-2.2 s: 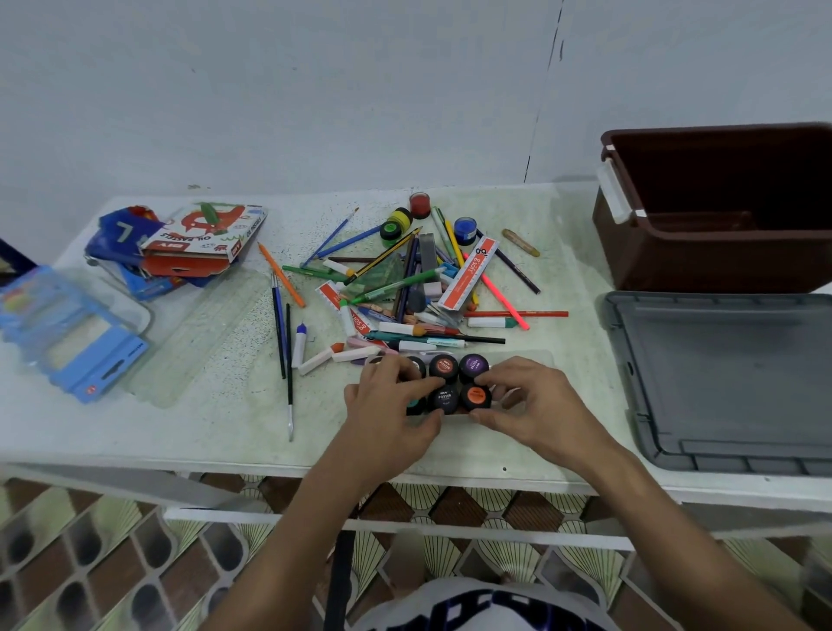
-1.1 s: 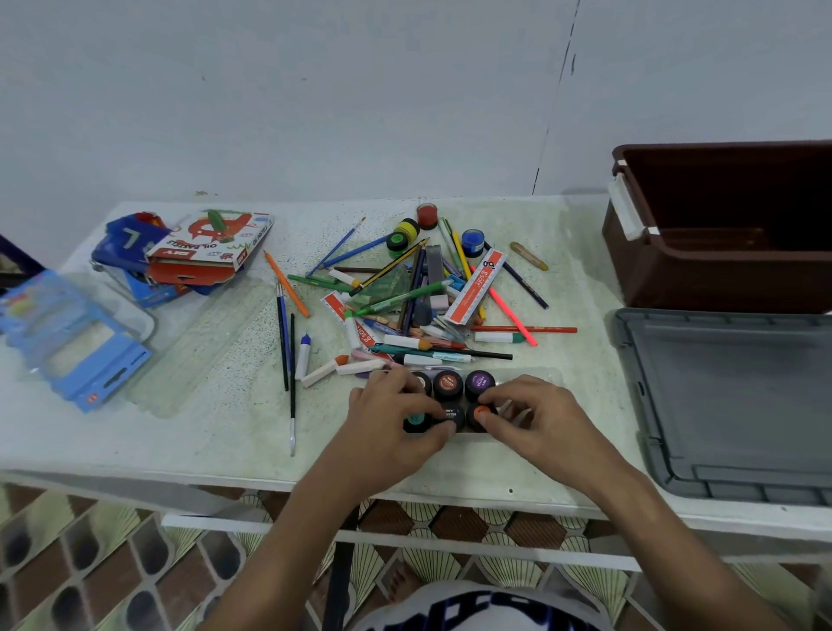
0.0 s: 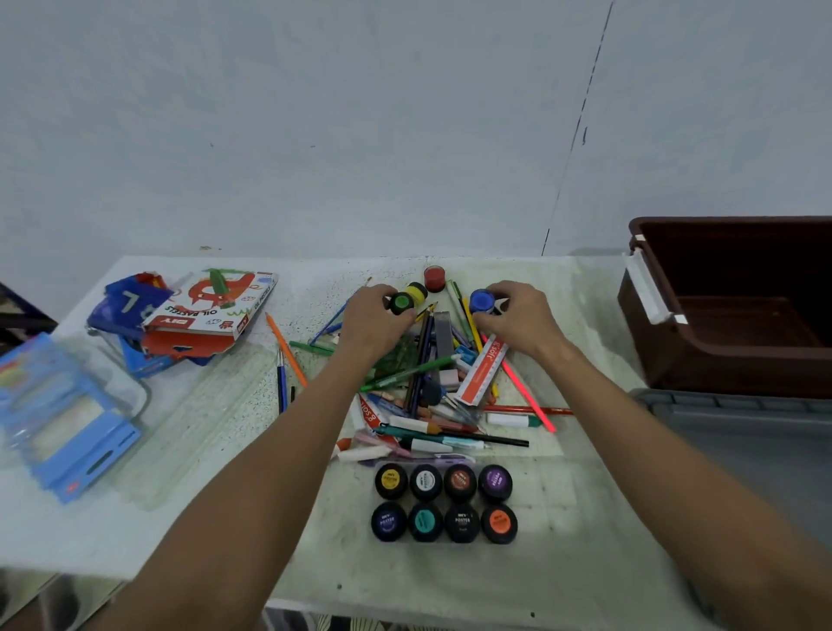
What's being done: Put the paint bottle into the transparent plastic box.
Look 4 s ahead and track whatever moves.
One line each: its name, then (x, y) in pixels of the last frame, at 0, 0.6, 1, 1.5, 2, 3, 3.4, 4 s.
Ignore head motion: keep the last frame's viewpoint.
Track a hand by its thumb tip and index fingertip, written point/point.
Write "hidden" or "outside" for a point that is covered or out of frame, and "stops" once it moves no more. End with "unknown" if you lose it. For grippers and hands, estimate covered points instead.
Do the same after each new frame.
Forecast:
green paint bottle: (400, 303) (494, 464) (535, 480) (531, 486) stops
blue paint bottle: (484, 303) (563, 464) (569, 480) stops
left hand: (413, 310)/(401, 300) (509, 481)/(499, 440) (547, 497)/(537, 461) (544, 502)/(530, 446) (547, 498)/(531, 468) (542, 493)/(527, 478) (415, 286)/(393, 268) (421, 287)/(413, 280)
right hand: (478, 316)/(482, 300) (552, 491)/(544, 435) (555, 503)/(554, 453) (555, 510)/(555, 448) (554, 506)/(555, 458) (554, 512)/(553, 454) (454, 290)/(456, 263) (429, 286)/(428, 266)

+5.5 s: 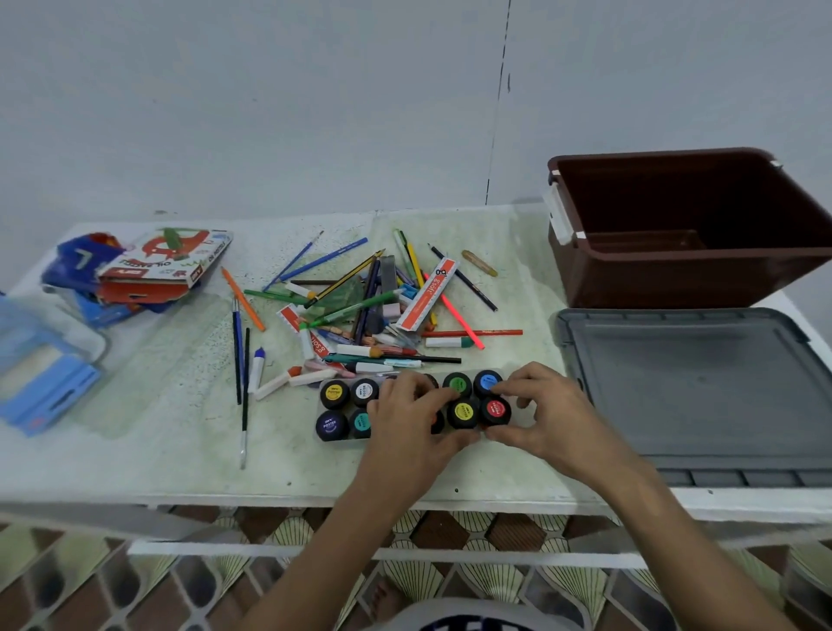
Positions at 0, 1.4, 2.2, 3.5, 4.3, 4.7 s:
transparent plastic lid: (156, 364) (156, 364) (297, 337) (410, 401) stops
left hand: (482, 434)/(455, 393) (123, 415)/(57, 417) (239, 395)/(200, 344) (342, 443)/(321, 367) (332, 428)/(318, 391) (337, 437)/(319, 380)
right hand: (484, 428)/(486, 378) (188, 343)/(195, 288) (346, 351)/(346, 291) (487, 406)/(499, 368) (487, 411)/(510, 385) (465, 430)/(511, 366)

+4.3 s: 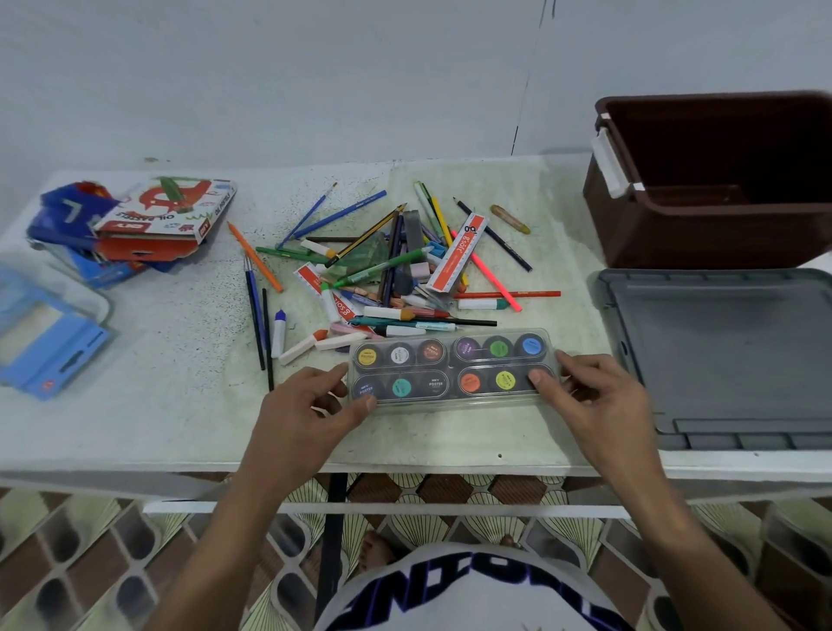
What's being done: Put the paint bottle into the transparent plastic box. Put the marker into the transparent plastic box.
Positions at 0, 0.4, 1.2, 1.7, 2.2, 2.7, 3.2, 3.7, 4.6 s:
black paint bottle: (435, 384) (435, 384) (609, 223) (740, 132) (690, 184) (673, 192) (676, 189) hidden hidden
orange paint bottle: (471, 383) (471, 383) (663, 220) (788, 130) (729, 180) (711, 188) (717, 185) hidden hidden
green paint bottle: (497, 347) (497, 347) (697, 178) (809, 102) (740, 162) (718, 174) (723, 171) hidden hidden
blue paint bottle: (529, 346) (529, 346) (745, 176) outside (775, 159) (751, 169) (763, 166) hidden hidden
yellow paint bottle: (504, 380) (504, 380) (714, 218) (826, 129) (755, 182) (735, 189) (740, 187) hidden hidden
red paint bottle: (537, 377) (537, 377) (783, 210) outside (807, 174) (785, 180) (796, 176) hidden hidden
transparent plastic paint box: (452, 376) (453, 376) (617, 224) (751, 131) (703, 181) (691, 189) (703, 184) (681, 185) (681, 185)
transparent plastic lid: (452, 366) (449, 365) (653, 194) (786, 107) (722, 164) (703, 175) (708, 172) (681, 177) (681, 177)
left hand: (373, 395)/(351, 356) (379, 404)/(352, 344) (541, 275)/(524, 197) (692, 161)/(650, 113) (654, 208)/(609, 147) (638, 214)/(602, 166) (638, 210)/(609, 167) (534, 138)/(515, 124) outside
right hand: (533, 377)/(554, 349) (515, 397)/(556, 329) (741, 255)/(748, 157) outside (791, 204)/(788, 161) (763, 209)/(765, 170) (765, 210)/(765, 170) (573, 118)/(563, 106) (28, 321)/(56, 290)

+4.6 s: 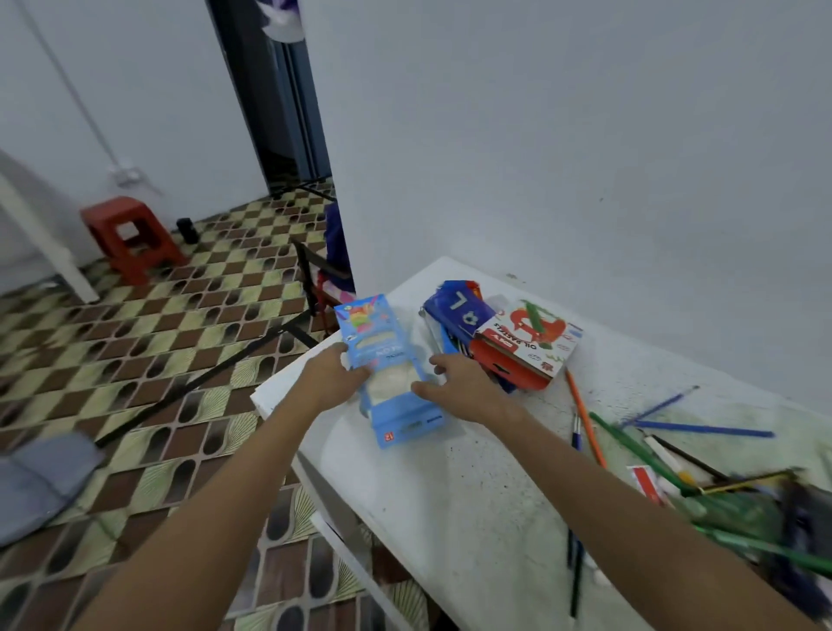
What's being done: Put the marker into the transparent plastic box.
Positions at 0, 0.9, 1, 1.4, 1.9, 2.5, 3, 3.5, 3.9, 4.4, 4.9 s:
transparent plastic marker tray: (397, 377) (475, 371) (505, 377) (755, 459) outside outside outside stops
orange-tipped white marker: hidden hidden hidden (632, 582) (632, 582) (632, 582) (632, 581) (632, 580) (660, 589) outside outside
peach-tipped white marker: hidden hidden hidden (700, 622) (700, 622) (700, 622) (700, 622) (700, 624) outside outside outside
left hand: (372, 365)/(355, 354) (418, 350)/(412, 342) (452, 358)/(448, 347) (680, 429)/(673, 419) outside outside outside/(699, 622) (628, 583)/(613, 550) (665, 605)/(655, 574) outside outside
right hand: (415, 386)/(431, 363) (521, 383)/(509, 372) (566, 399)/(556, 387) outside outside outside outside outside/(700, 608) outside/(762, 625) outside outside

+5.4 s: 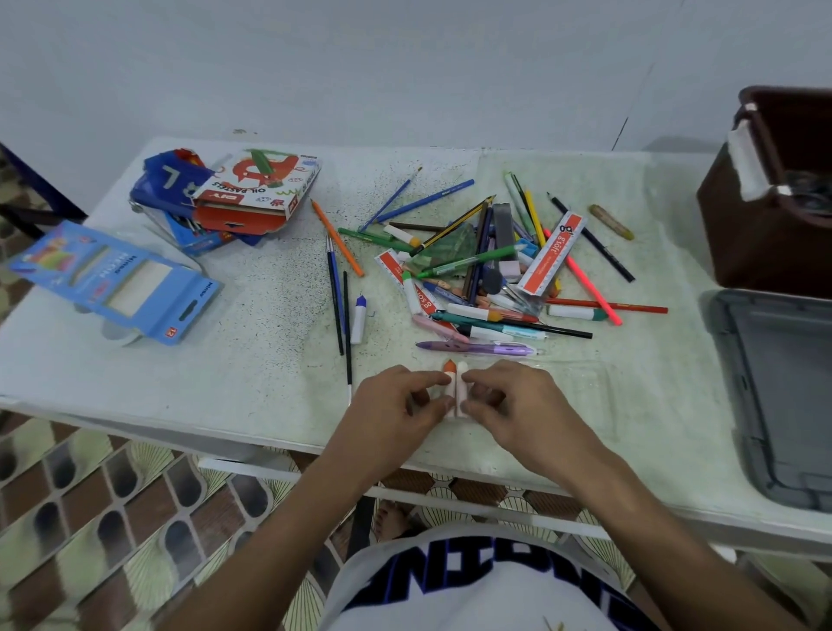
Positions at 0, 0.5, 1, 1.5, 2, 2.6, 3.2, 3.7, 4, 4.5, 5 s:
blue-tipped white marker: (359, 319) (359, 319) (364, 321) (458, 356) (477, 381) (481, 383) (488, 380) stops
ochre-tipped white marker: (473, 312) (473, 312) (471, 312) (512, 347) (496, 396) (494, 387) (502, 380) stops
light-green-tipped white marker: (412, 293) (412, 293) (412, 293) (412, 293) (412, 293) (412, 293) (409, 289) (408, 286) (408, 289) (491, 384) (500, 379)
black-tipped white marker: (485, 333) (485, 333) (485, 333) (485, 333) (485, 333) (485, 333) (485, 332) (485, 332) (491, 320) (548, 379) (537, 390)
left hand: (452, 395)/(454, 371) (423, 359)/(425, 340) (372, 324)/(357, 323) (467, 363)/(458, 349) (484, 381)/(476, 374) (480, 388)/(479, 369) (421, 290)/(401, 285) (408, 301)/(404, 302) (410, 303)/(401, 300) (494, 397)/(494, 381) (511, 386)/(506, 368)
right hand: (461, 397)/(454, 371) (468, 361)/(462, 340) (489, 313)/(483, 305) (514, 335)/(502, 315) (484, 371)/(490, 362) (496, 398)/(484, 371) (492, 330)/(493, 307) (483, 331)/(488, 322) (494, 320)/(497, 323) (526, 385)/(524, 375) (525, 382)/(512, 368)

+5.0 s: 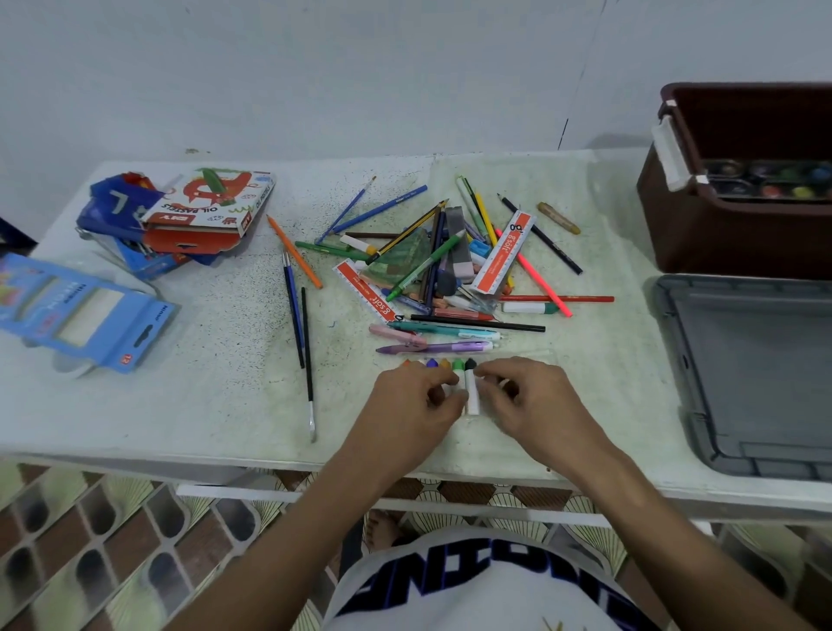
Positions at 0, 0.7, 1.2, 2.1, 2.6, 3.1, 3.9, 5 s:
black-tipped white marker: (472, 386) (492, 382) stops
brown-tipped white marker: hidden (460, 310) (463, 303) (473, 376) (487, 382) stops
dark-green-tipped white marker: (529, 307) (529, 307) (534, 305) (521, 394) (508, 392) (499, 388) stops
left hand: (466, 384)/(463, 367) (448, 309)/(455, 296) (457, 299)/(467, 281) (477, 383)/(484, 362) (478, 406)/(490, 383) (489, 407)/(490, 389) (406, 304)/(408, 286) (378, 280)/(375, 271)
right hand: (482, 379)/(470, 367) (519, 327)/(517, 304) (543, 316)/(539, 299) (495, 376)/(514, 370) (509, 376)/(504, 357) (499, 393)/(490, 369) (492, 328)/(483, 314) (517, 282)/(513, 270)

